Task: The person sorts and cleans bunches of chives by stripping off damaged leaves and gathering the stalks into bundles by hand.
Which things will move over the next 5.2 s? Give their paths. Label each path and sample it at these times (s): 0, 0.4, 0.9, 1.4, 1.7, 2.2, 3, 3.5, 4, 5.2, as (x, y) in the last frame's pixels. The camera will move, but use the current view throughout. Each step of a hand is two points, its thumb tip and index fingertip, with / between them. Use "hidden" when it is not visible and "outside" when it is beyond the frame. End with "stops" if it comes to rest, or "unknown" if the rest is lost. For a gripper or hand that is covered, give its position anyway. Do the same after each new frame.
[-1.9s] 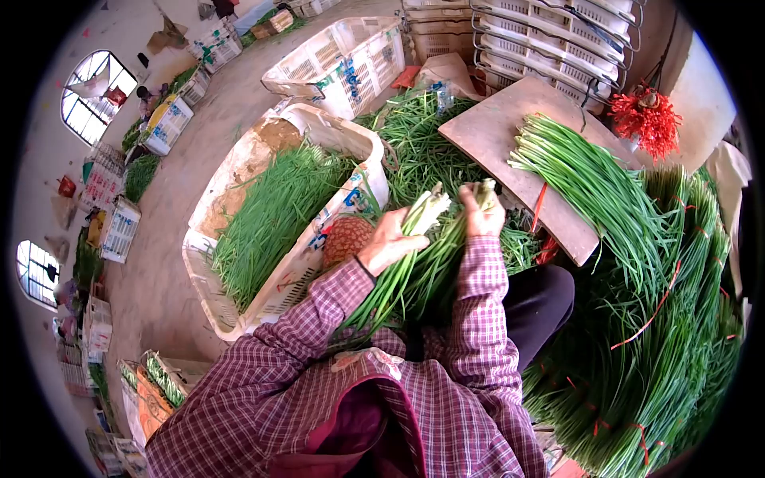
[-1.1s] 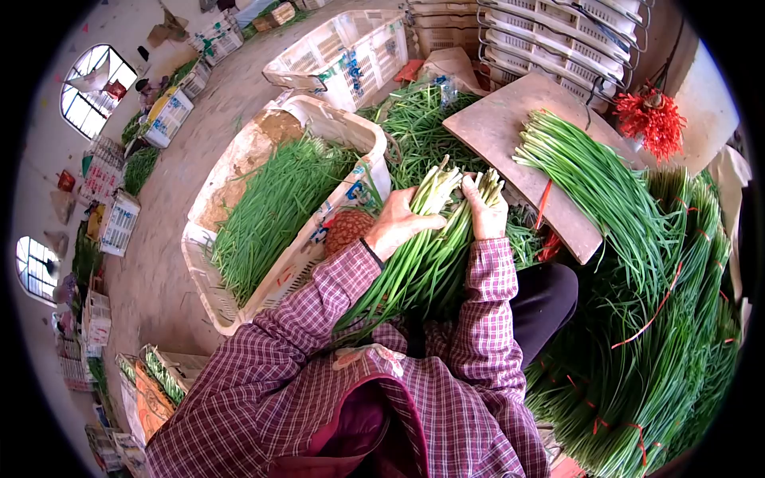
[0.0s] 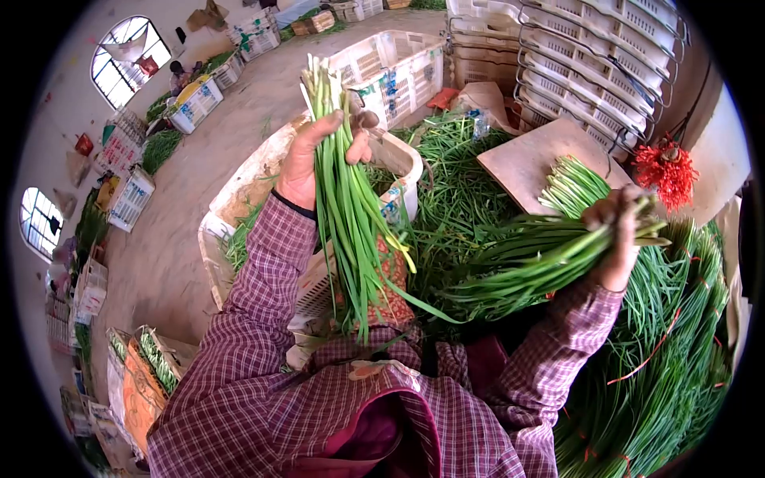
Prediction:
large bunch of green chives: (344, 203) (372, 224) (386, 235) (377, 248) (384, 248) (408, 260) (342, 216) (359, 221) (360, 227) (376, 247)
small bunch of green chives: (552, 257) (497, 263) (440, 271) (490, 299) (493, 269) (468, 263) (540, 253) (454, 275) (429, 276) (460, 281)
left hand: (337, 115)/(357, 105) (344, 126)/(361, 104) (380, 151)/(400, 132) (388, 186)/(410, 170) (384, 187)/(423, 164) (442, 218)/(446, 178) (300, 136)/(308, 128) (338, 133)/(349, 135) (340, 158)/(361, 139) (380, 204)/(392, 180)
right hand: (626, 209)/(615, 197) (471, 204)/(481, 196) (409, 225)/(423, 205) (487, 241)/(481, 236) (471, 211)/(472, 197) (444, 199)/(445, 183) (634, 192)/(626, 177) (430, 236)/(426, 220) (405, 234)/(398, 217) (452, 248)/(446, 246)

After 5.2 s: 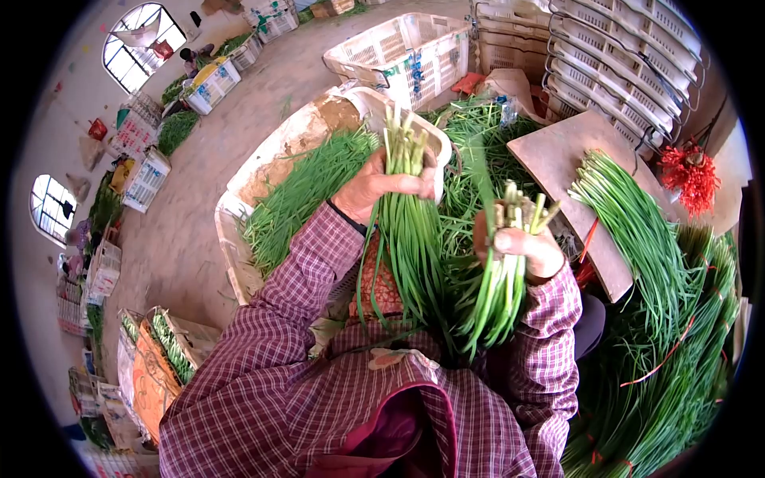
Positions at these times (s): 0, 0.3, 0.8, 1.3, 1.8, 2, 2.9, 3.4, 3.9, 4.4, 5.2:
large bunch of green chives: (410, 233) (386, 215) (379, 208) (378, 206) (386, 211) (384, 211) (433, 232) (453, 235) (457, 279) (471, 279) (479, 278)
small bunch of green chives: (502, 275) (527, 260) (476, 284) (453, 267) (458, 269) (494, 284) (478, 241) hidden hidden hidden hidden
left hand: (417, 187)/(429, 162) (350, 144)/(365, 122) (332, 131)/(346, 106) (340, 140)/(356, 113) (365, 147)/(380, 122) (365, 151)/(377, 129) (435, 197)/(455, 172) (460, 186)/(467, 160) (483, 250)/(493, 247) (499, 253)/(504, 241) (507, 257)/(513, 242)
right hand: (497, 239)/(488, 237) (525, 204)/(524, 184) (449, 260)/(447, 238) (426, 237)/(437, 219) (435, 238)/(436, 222) (475, 260)/(477, 254) (448, 182)/(448, 157) (463, 148)/(469, 131) (479, 183)/(487, 184) (506, 209)/(515, 183) (489, 220)/(512, 177)

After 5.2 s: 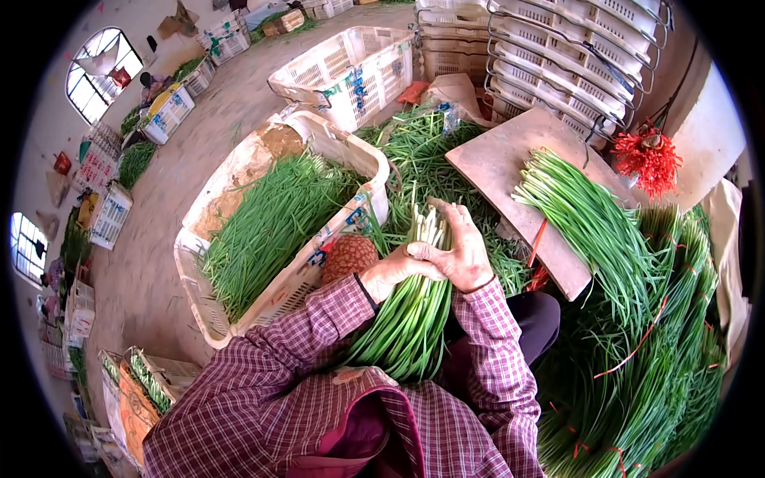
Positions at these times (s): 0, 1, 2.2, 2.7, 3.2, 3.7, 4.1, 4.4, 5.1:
large bunch of green chives: (412, 301) (415, 315) (397, 292) (394, 285) (394, 293) (395, 295) (399, 298) (400, 301) (395, 296)
left hand: (441, 276)/(447, 260) (446, 286)/(450, 272) (399, 255)/(405, 254) (375, 249)/(391, 245) (406, 275)/(410, 258) (409, 286)/(425, 262) (408, 277)/(416, 266) (422, 288)/(425, 261) (404, 278)/(415, 268)
right hand: (414, 244)/(437, 196) (424, 230)/(432, 221) (419, 223)/(420, 217) (426, 231)/(419, 228) (404, 241)/(427, 210) (474, 197)/(472, 196) (403, 240)/(439, 195) (426, 230)/(430, 219) (431, 236)/(434, 221)

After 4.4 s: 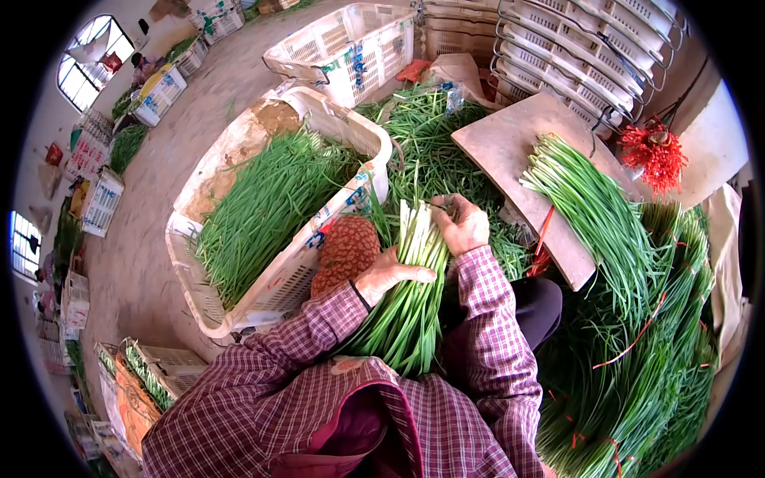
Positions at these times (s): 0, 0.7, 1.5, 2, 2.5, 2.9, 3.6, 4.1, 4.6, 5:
left hand: (431, 277)/(433, 247) (413, 265)/(423, 254) (420, 273)/(428, 261) (407, 269)/(419, 256) (406, 266)/(422, 252) (406, 267)/(423, 256) (410, 272)/(426, 252) (411, 253)/(427, 227) (379, 238)/(417, 217) (419, 245)/(438, 231)
right hand: (434, 214)/(439, 203) (442, 221)/(445, 205) (433, 216)/(442, 204) (462, 183)/(460, 201) (482, 184)/(468, 172) (436, 223)/(441, 205) (423, 199)/(425, 173) (414, 210)/(410, 189) (404, 229)/(398, 219) (455, 197)/(452, 184)

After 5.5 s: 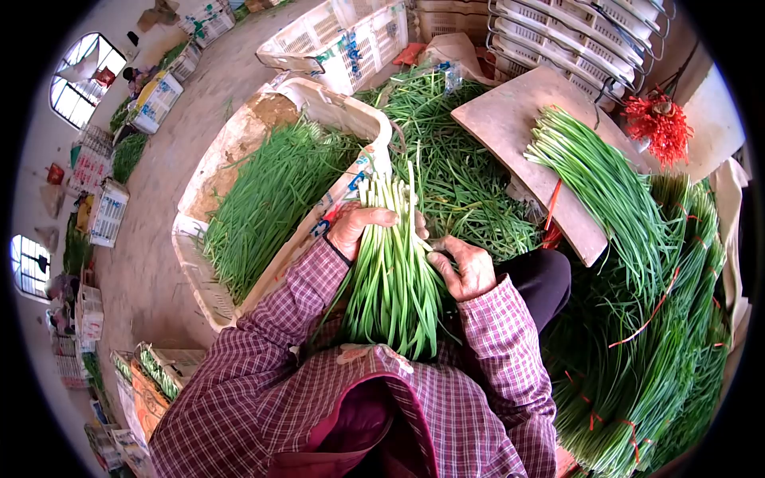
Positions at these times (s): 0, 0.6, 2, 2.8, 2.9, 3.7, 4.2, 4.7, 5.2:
large bunch of green chives: (391, 263) (389, 264) (360, 146) (341, 165) (343, 169) (344, 186) (346, 193) (351, 194) (359, 200)
left hand: (389, 218)/(415, 202) (399, 207)/(413, 193) (302, 56)/(310, 35) (309, 89)/(319, 68) (311, 94)/(321, 73) (330, 122)/(338, 99) (349, 129)/(356, 108) (360, 129)/(363, 119) (372, 141)/(373, 127)
right hand: (435, 257)/(438, 250) (412, 217)/(425, 213) (484, 161)/(482, 129) (389, 184)/(395, 178) (396, 185)/(402, 183) (393, 190)/(397, 179) (370, 177)/(382, 172) (376, 179)/(389, 173) (385, 185)/(384, 180)

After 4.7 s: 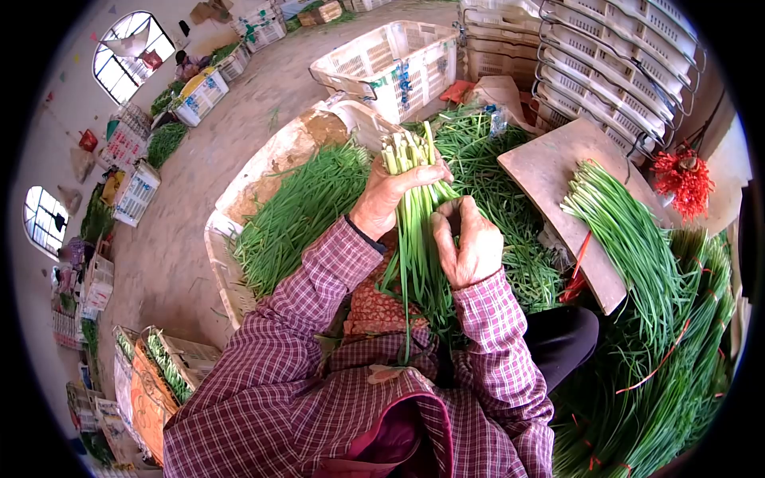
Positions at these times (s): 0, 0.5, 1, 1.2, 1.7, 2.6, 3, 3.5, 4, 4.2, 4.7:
large bunch of green chives: (420, 227) (424, 233) (425, 236) (425, 237) (431, 241) (397, 224) (395, 228) (384, 229) (394, 239) (400, 241) (392, 229)
left hand: (437, 170)/(439, 160) (444, 181)/(445, 169) (449, 183)/(448, 171) (450, 187)/(450, 173) (451, 202)/(451, 176) (381, 175)/(386, 155) (374, 183)/(379, 166) (379, 188)/(386, 171) (394, 199)/(401, 176) (401, 206)/(407, 176) (361, 173)/(368, 158)
right hand: (441, 216)/(453, 212) (449, 223)/(447, 218) (441, 225)/(450, 219) (442, 225)/(448, 222) (470, 202)/(457, 204) (630, 234)/(620, 228) (458, 227)/(460, 226) (412, 214)/(412, 208) (423, 193)/(408, 197) (422, 179)/(409, 188) (487, 231)/(488, 228)

